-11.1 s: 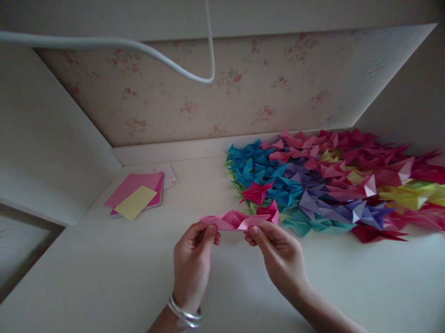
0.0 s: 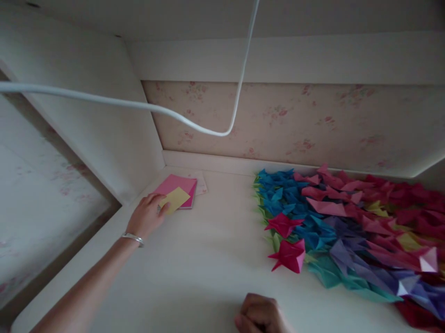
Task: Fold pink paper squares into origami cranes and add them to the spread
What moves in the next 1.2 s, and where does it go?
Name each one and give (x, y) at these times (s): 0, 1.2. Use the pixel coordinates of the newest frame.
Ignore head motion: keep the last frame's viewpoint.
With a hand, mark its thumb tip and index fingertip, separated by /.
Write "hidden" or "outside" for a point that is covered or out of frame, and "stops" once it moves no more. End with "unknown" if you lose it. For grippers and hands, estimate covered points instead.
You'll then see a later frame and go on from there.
yellow paper sheet: (174, 200) (203, 193)
left hand: (168, 203)/(168, 198) (196, 191)/(194, 187)
right hand: (234, 315)/outside (230, 304)/(250, 328)

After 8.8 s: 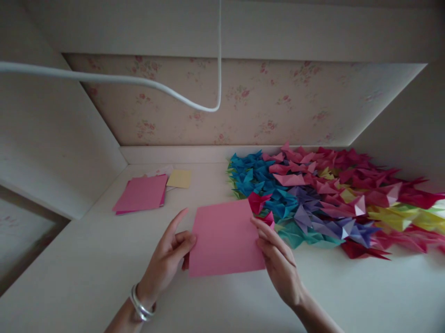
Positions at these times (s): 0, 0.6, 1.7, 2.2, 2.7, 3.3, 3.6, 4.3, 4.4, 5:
pink paper square: (226, 239) (222, 245) (219, 249) (221, 258) stops
left hand: (196, 233)/(190, 211) (201, 252)/(200, 239) (208, 250)/(206, 232) (213, 254)/(218, 236) (208, 248)/(215, 235) (201, 252)/(213, 234) (202, 253)/(215, 234) (206, 252)/(216, 233) stops

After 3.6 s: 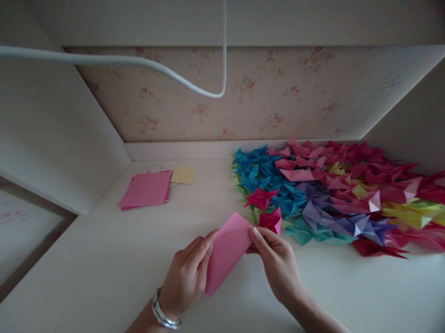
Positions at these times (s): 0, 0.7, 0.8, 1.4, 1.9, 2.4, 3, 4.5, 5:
pink paper square: (227, 251) (228, 253) (229, 254) (228, 253) (226, 250) (226, 246) (223, 242) (227, 245) (228, 250)
left hand: (208, 249)/(221, 230) (212, 248)/(222, 230) (213, 249)/(223, 231) (212, 248)/(222, 231) (212, 243)/(218, 228) (209, 241)/(215, 226) (204, 242)/(211, 226) (210, 245)/(217, 229) (211, 246)/(216, 231)
right hand: (250, 229)/(243, 238) (253, 229)/(244, 247) (254, 228)/(245, 246) (244, 234)/(240, 252) (235, 240)/(231, 260) (226, 250)/(225, 274) (216, 264)/(217, 281) (225, 256)/(218, 285) (265, 221)/(256, 223)

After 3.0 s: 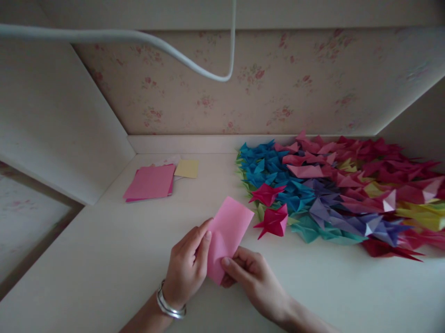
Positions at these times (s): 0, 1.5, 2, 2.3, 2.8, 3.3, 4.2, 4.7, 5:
pink paper square: (227, 237) (231, 240) (232, 245) (225, 237) (229, 227) (226, 248) (222, 259) stops
left hand: (208, 236)/(215, 220) (214, 239)/(221, 224) (215, 241)/(220, 226) (210, 233)/(212, 222) (222, 246)/(227, 244) (216, 241)/(217, 223) (218, 239)/(221, 230) (216, 236)/(219, 237) (213, 235)/(216, 236)
right hand: (220, 258)/(221, 275) (229, 251)/(222, 279) (271, 218)/(261, 219) (241, 246)/(234, 234) (246, 240)/(240, 245) (239, 247)/(242, 258) (236, 247)/(230, 253) (234, 243)/(231, 241) (237, 238)/(233, 245)

